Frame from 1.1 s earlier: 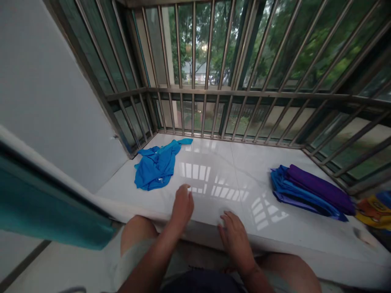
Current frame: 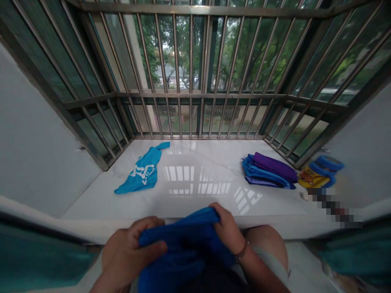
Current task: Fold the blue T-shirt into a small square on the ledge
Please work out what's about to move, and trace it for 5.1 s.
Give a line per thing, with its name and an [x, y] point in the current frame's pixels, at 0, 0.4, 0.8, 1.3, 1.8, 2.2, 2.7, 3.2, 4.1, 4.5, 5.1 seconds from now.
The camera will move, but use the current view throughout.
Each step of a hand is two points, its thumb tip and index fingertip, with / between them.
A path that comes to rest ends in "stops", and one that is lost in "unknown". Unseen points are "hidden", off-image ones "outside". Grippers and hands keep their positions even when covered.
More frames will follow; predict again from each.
royal blue T-shirt: [182, 248] [181, 201] [185, 184] [183, 181] [186, 183] [193, 196] [217, 214] [236, 223] [207, 186] [205, 183] [200, 204]
left hand: [162, 239]/[151, 242] [137, 171]/[124, 184] [141, 131]/[130, 138] [191, 137]/[189, 133] [174, 208]/[175, 209] [218, 238]/[216, 238] [229, 194]/[226, 181] unknown
right hand: [216, 222]/[207, 211] [242, 187]/[235, 186] [240, 145]/[238, 148] [232, 168]/[231, 171] [205, 222]/[206, 229] [216, 229]/[208, 223] [236, 264]/[227, 239] [291, 243]/[280, 233] [234, 159]/[237, 154] [230, 209]/[233, 198] [223, 238]/[227, 241]

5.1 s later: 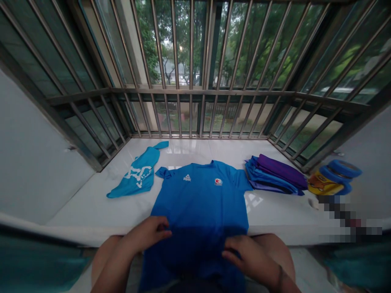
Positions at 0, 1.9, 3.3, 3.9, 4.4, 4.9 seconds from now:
royal blue T-shirt: [199, 213] [202, 206] [197, 204] [197, 207] [197, 208] [197, 214]
turquoise shirt with white print: [138, 174] [138, 174] [138, 174] [133, 171] [103, 177] [103, 177]
right hand: [223, 251]/[228, 254] [212, 200]/[212, 191] [206, 211]/[206, 199] [218, 179]/[220, 174] [220, 179]/[222, 180] [243, 205]/[237, 201]

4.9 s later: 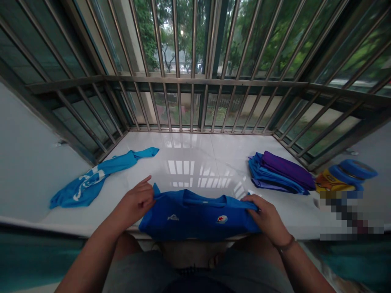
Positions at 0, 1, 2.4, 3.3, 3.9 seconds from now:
royal blue T-shirt: [199, 216] [197, 211] [190, 199] [185, 200] [186, 200]
right hand: [248, 206]/[241, 202] [265, 177]/[264, 177] [240, 187]/[246, 182] [214, 205]/[209, 196] [237, 210]/[232, 205]

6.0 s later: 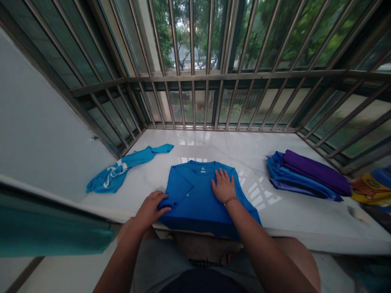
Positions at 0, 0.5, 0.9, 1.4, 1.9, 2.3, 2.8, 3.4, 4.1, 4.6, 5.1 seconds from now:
royal blue T-shirt: [202, 198] [201, 198] [202, 196] [202, 193] [206, 192] [207, 197] [207, 197] [207, 191] [210, 201] [209, 200] [211, 185]
left hand: [168, 204]/[169, 196] [164, 193]/[163, 198] [175, 170]/[173, 166] [180, 158]/[174, 158] [172, 168]/[167, 168] [168, 183]/[172, 181] [182, 170]/[182, 165] [182, 156]/[179, 155] [165, 212]/[170, 205] [184, 206]/[187, 191] [189, 190]/[193, 180]

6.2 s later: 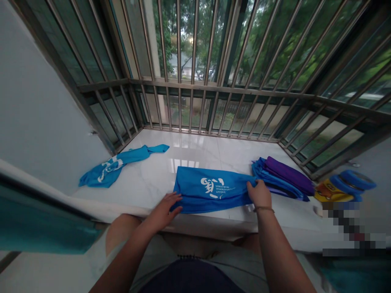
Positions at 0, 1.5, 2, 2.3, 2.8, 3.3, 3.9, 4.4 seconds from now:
royal blue T-shirt: [211, 190] [192, 190] [191, 189] [191, 189] [193, 190] [195, 196] [195, 182] [204, 182]
left hand: [180, 208]/[183, 200] [176, 175]/[175, 180] [180, 166]/[178, 167] [180, 166]/[178, 167] [182, 203]/[184, 190] [174, 215]/[180, 215] [184, 172]/[181, 171] [178, 169]/[177, 171]
right hand: [249, 181]/[251, 180] [199, 207]/[198, 197] [201, 200]/[201, 198] [202, 201]/[201, 198] [200, 214]/[204, 194] [214, 221]/[208, 217] [210, 176]/[213, 176] [218, 174]/[215, 173]

